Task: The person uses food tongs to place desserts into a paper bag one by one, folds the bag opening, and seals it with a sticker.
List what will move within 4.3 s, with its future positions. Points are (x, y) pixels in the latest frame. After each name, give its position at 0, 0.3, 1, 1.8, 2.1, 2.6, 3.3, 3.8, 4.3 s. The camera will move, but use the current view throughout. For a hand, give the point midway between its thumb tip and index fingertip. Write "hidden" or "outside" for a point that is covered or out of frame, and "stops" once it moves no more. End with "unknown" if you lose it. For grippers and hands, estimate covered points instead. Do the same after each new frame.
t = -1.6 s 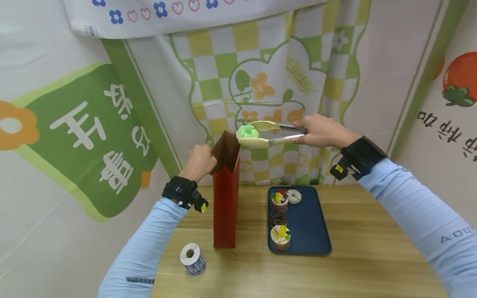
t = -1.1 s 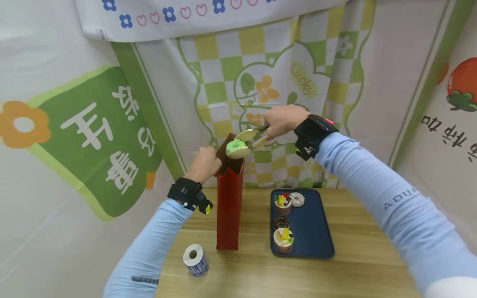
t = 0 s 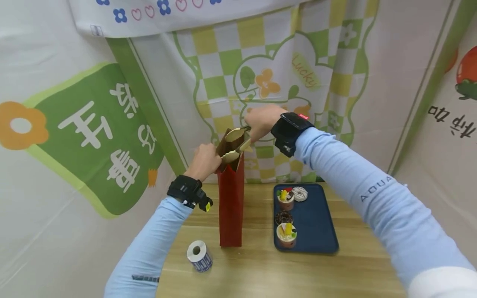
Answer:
metal food tongs with cream tips: (242, 141) (255, 140) (309, 179) (323, 199) (319, 196) (317, 196) (315, 155) (265, 134) (244, 143)
white striped donut: (300, 194) (300, 194) (300, 194) (300, 194) (300, 194) (301, 192) (289, 148) (238, 139) (232, 158)
left hand: (210, 159) (209, 158) (206, 161) (202, 164) (204, 163) (205, 161) (206, 160) (208, 160) (213, 160)
right hand: (248, 136) (263, 140) (317, 187) (325, 202) (322, 198) (323, 199) (324, 158) (277, 133) (245, 133)

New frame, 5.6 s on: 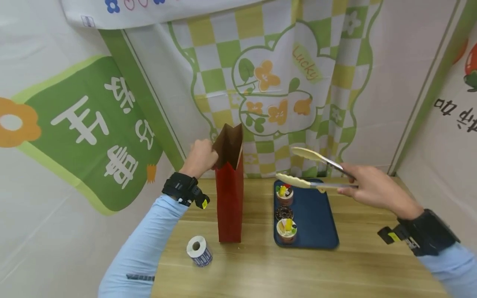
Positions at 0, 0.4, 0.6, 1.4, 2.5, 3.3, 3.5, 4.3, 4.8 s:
metal food tongs with cream tips: (320, 172) (323, 210) (316, 212) (307, 214) (338, 169) (258, 139) (250, 142) (258, 142) (304, 175)
chocolate sprinkled donut: (283, 214) (283, 214) (283, 214) (282, 213) (304, 161) (230, 151) (229, 158) hidden hidden
right hand: (328, 183) (328, 217) (322, 220) (312, 216) (348, 180) (274, 137) (259, 137) (270, 139) (311, 182)

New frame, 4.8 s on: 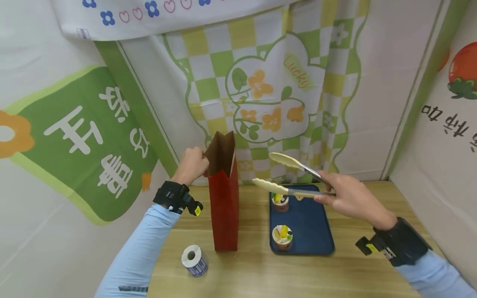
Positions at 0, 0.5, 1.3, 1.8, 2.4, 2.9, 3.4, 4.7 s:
metal food tongs with cream tips: (297, 180) (310, 246) (311, 224) (274, 142) (249, 151) (240, 154) (231, 170) (230, 167)
cupcake with yellow fruit topping: (282, 237) (282, 237) (287, 211) (247, 130) (224, 155) (223, 165) hidden hidden
right hand: (304, 188) (314, 250) (318, 229) (288, 147) (264, 144) (245, 141) (230, 157) (229, 162)

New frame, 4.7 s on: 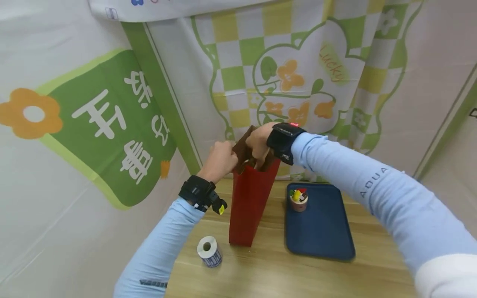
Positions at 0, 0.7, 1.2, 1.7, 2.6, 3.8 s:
metal food tongs with cream tips: (255, 163) (348, 186) (328, 215) (316, 212) (346, 144) (265, 153)
cupcake with red, green and yellow topping: (298, 199) (298, 199) (298, 199) (300, 199) (318, 126) (255, 162)
right hand: (254, 157) (356, 191) (331, 222) (321, 220) (358, 151) (266, 138)

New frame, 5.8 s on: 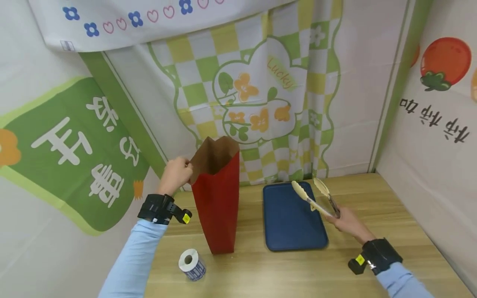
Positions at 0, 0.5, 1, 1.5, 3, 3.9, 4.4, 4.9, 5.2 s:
red paper bag: (217, 195) (214, 196) (217, 195) (218, 193) (215, 195) (221, 195) (234, 206) (248, 228) (267, 247)
metal food tongs with cream tips: (319, 200) (305, 219) (300, 219) stops
left hand: (187, 167) (183, 170) (179, 168) (204, 181) (200, 190) (191, 186) (197, 189) (207, 205) (224, 216)
right hand: (319, 215) (303, 228) (264, 191) (226, 165) (208, 149) (231, 145) (256, 168) (279, 197) (296, 214)

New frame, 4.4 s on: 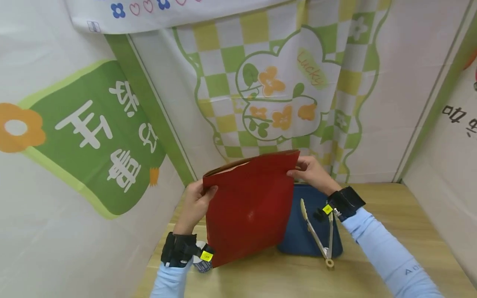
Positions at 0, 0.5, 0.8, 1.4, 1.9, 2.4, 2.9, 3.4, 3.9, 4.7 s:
red paper bag: (250, 207) (266, 233) (285, 254) (315, 262) (318, 269) (320, 271) (320, 272) (319, 271) (323, 265) (320, 263)
left hand: (214, 185) (224, 203) (240, 216) (267, 225) (271, 235) (266, 235) (281, 239) (284, 237) (290, 230) (274, 257)
right hand: (276, 169) (300, 202) (318, 222) (352, 235) (358, 241) (357, 254) (356, 253) (344, 245) (350, 238) (349, 244)

